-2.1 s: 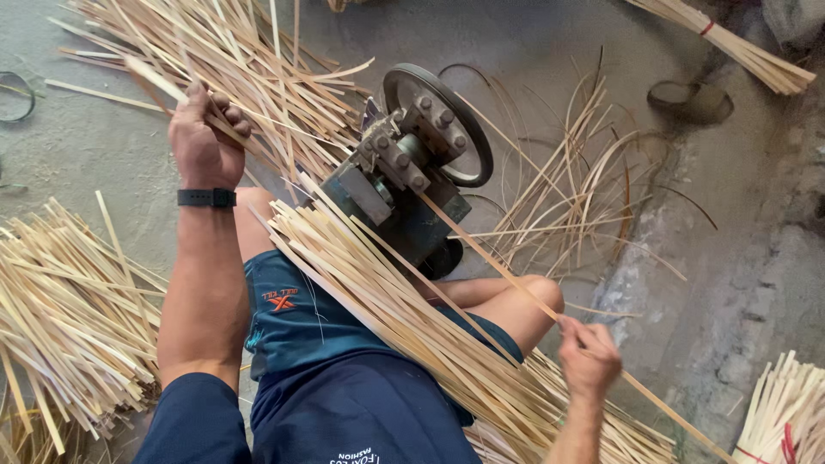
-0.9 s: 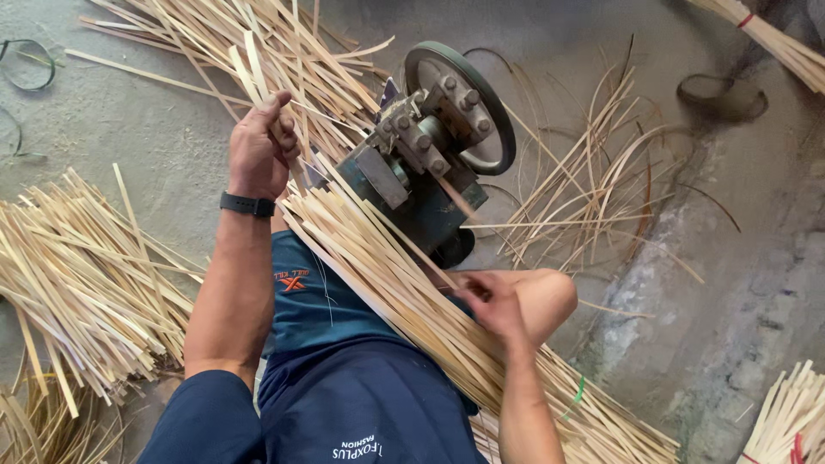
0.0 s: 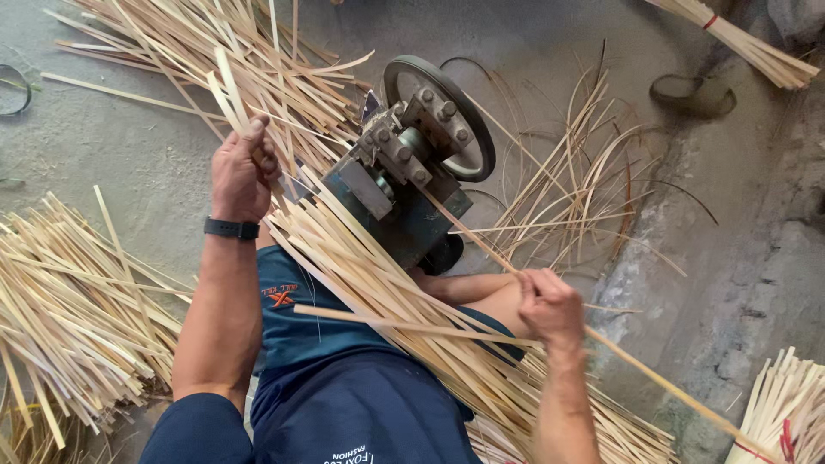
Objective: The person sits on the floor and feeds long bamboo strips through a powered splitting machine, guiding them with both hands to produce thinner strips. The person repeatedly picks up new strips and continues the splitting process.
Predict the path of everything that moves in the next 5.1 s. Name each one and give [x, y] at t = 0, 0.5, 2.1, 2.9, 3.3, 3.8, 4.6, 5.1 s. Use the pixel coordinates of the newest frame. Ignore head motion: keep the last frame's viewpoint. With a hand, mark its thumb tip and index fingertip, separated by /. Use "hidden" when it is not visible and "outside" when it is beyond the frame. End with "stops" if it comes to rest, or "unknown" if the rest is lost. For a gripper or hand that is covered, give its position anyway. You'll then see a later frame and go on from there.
bunch of split bamboo strips: [242, 119] [273, 104] hidden hidden hidden hidden hidden hidden
bundle of long bamboo strips: [406, 316] [406, 316] [406, 316] [406, 316] [406, 316] [399, 324] [432, 314] [407, 292]
long bamboo strip: [580, 325] [454, 228] hidden hidden hidden hidden hidden hidden
long bamboo strip: hidden hidden [544, 324] [468, 250] hidden hidden hidden hidden
long bamboo strip: hidden hidden hidden hidden [461, 320] [535, 301] [509, 276] hidden
left hand: [257, 124]/[266, 122] [329, 118]/[329, 113] unknown
right hand: [522, 270]/[522, 270] [477, 255]/[474, 256] [525, 319]/[527, 307] [491, 272]/[492, 267] [452, 325]/[458, 311] [532, 300]/[537, 296] [492, 260]/[494, 256] [457, 301]/[457, 290]

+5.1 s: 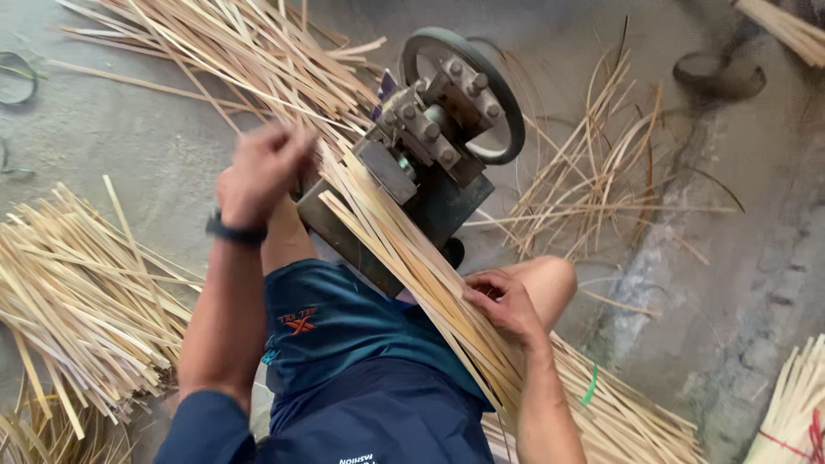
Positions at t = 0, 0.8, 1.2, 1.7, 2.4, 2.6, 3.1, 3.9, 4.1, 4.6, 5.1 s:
long bamboo strip: hidden [493, 275] [564, 291] [583, 306] [357, 48] [350, 48] [303, 27] [317, 34] [321, 36] [304, 31] [288, 26]
long bamboo strip: hidden hidden hidden hidden hidden [514, 287] [583, 283] hidden hidden hidden hidden
long bamboo strip: hidden hidden hidden hidden hidden hidden hidden hidden hidden [520, 314] [569, 285]
left hand: [310, 142]/[308, 162] [331, 44]/[334, 45] [335, 43]/[338, 44] [341, 39]/[344, 39] [365, 44]/[377, 42] [341, 31]/[356, 30] [297, 22]/[329, 32] [314, 25]/[341, 32] [317, 27]/[344, 36] [271, 22]/[295, 29] [280, 18]/[305, 29]
right hand: [475, 288]/[474, 277] [485, 281]/[488, 274] [564, 306]/[573, 289] [530, 255]/[534, 247] [501, 266]/[501, 258] [508, 286]/[508, 282] [521, 237]/[525, 228] [465, 293]/[466, 287] [471, 289]/[473, 284] [538, 291]/[534, 291] [519, 239]/[523, 237]

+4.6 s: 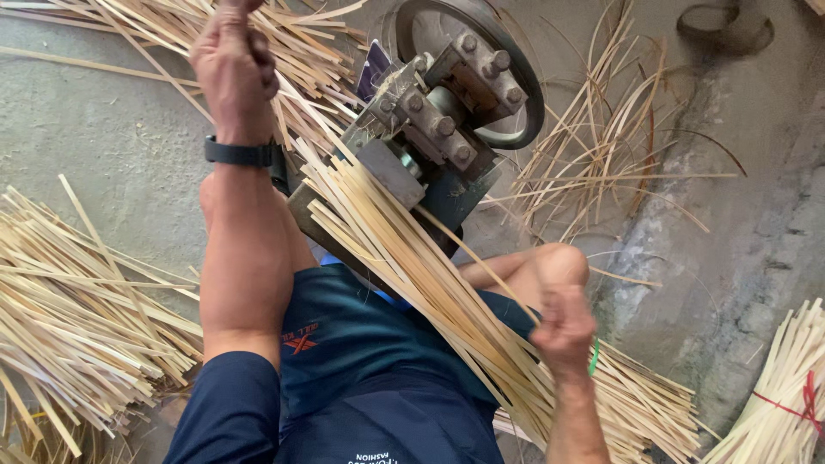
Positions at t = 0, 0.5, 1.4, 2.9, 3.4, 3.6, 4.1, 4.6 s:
long bamboo strip: [277, 9] [255, 3] [287, 20] [294, 16] [289, 19] [294, 25] [293, 30] [294, 19]
long bamboo strip: [535, 316] [588, 289] hidden hidden hidden hidden hidden hidden
long bamboo strip: hidden hidden [536, 280] [635, 270] [496, 220] [492, 202] hidden hidden
long bamboo strip: hidden hidden hidden hidden hidden hidden [496, 293] [610, 296]
left hand: outside/[263, 5] outside/[277, 5] [317, 20]/[324, 24] [323, 19]/[331, 27] [323, 25]/[328, 30] [323, 29]/[329, 40] [319, 29]/[327, 38] [323, 24]/[329, 31]
right hand: [553, 293]/[548, 292] [534, 240]/[537, 237] [537, 280]/[532, 274] [590, 237]/[590, 240] [513, 241]/[510, 239] [495, 235]/[488, 243] [500, 300]/[500, 291] [571, 271]/[579, 269]

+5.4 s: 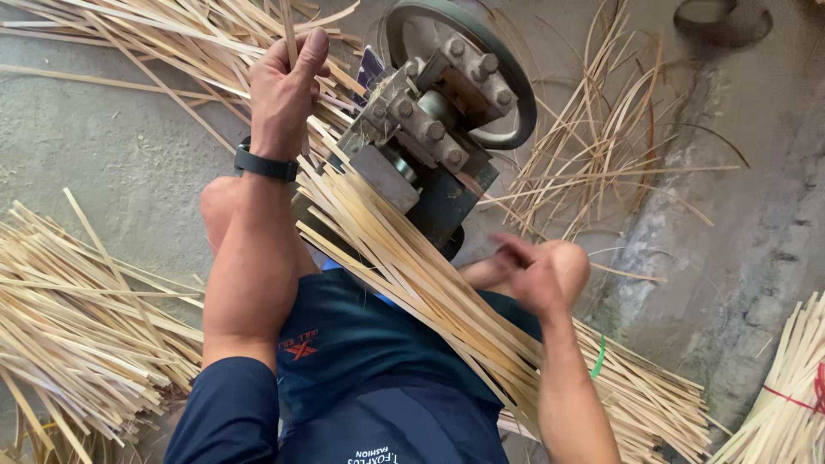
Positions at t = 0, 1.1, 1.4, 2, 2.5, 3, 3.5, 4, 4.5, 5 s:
long bamboo strip: hidden [617, 301] [586, 288] hidden hidden hidden hidden hidden hidden hidden
long bamboo strip: hidden hidden hidden [486, 266] [603, 232] [626, 126] hidden hidden hidden hidden
long bamboo strip: hidden hidden hidden hidden hidden [504, 285] [606, 287] [563, 265] [470, 176] hidden
long bamboo strip: hidden hidden hidden hidden hidden hidden hidden hidden [535, 247] [570, 280]
right hand: [494, 259]/[488, 246] [595, 290]/[607, 282] [553, 261]/[557, 254] [488, 270]/[490, 260] [643, 241]/[634, 233] [495, 283]/[501, 274] [596, 281]/[601, 272] [511, 225]/[513, 218] [497, 242]/[505, 235] [578, 284]/[579, 275]

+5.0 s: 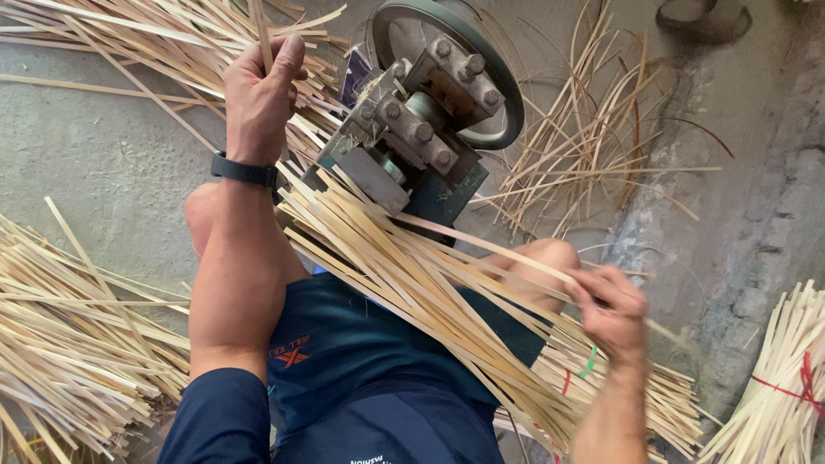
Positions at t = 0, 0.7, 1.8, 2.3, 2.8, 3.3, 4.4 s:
long bamboo strip: [561, 277] [527, 248] hidden hidden hidden hidden hidden
long bamboo strip: hidden hidden [611, 289] [500, 235] hidden hidden hidden
left hand: [295, 42]/[300, 45] [301, 41]/[308, 46] [296, 43]/[303, 47] [295, 47]/[305, 49] [293, 44]/[304, 48] [290, 40]/[301, 46] [409, 224]/[418, 203]
right hand: [568, 281]/[570, 273] [527, 248]/[526, 246] [607, 285]/[613, 274] [522, 247]/[517, 248] [477, 271]/[475, 257] [545, 300]/[549, 296] [577, 305]/[579, 298]

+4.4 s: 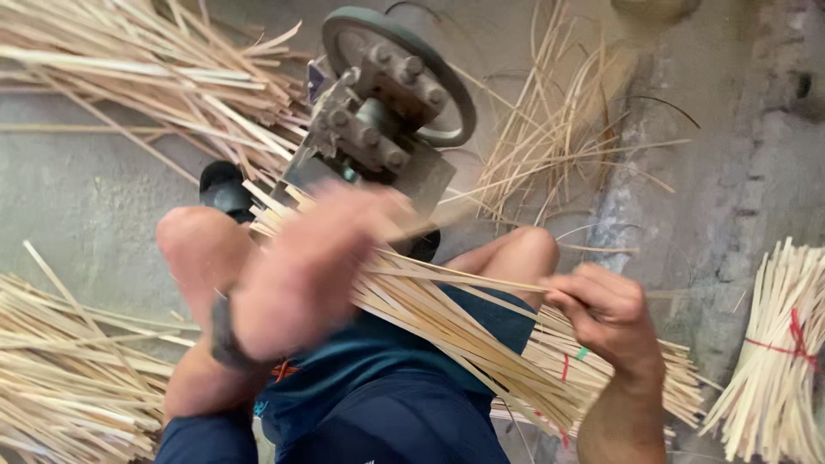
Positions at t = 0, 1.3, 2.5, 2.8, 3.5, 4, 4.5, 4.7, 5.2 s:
long bamboo strip: hidden outside [423, 134] outside [586, 194] hidden hidden hidden hidden
long bamboo strip: hidden hidden [546, 258] [589, 271] [499, 295] [578, 288] [577, 290] [595, 300] [503, 165]
left hand: [359, 232]/[364, 210] [81, 170]/[108, 157] [336, 257]/[345, 242] outside/[55, 152] [484, 295]/[496, 267] [431, 242]/[434, 225] [249, 213]/[251, 211] [423, 340]/[437, 309] [298, 296]/[306, 282]
right hand: [555, 294]/[556, 286] [667, 220]/[678, 208] [515, 259]/[520, 240] [555, 249]/[558, 239] [461, 299]/[456, 281] [552, 281]/[556, 267] [555, 286]/[560, 277] [544, 306]/[550, 288] [597, 251]/[572, 252]

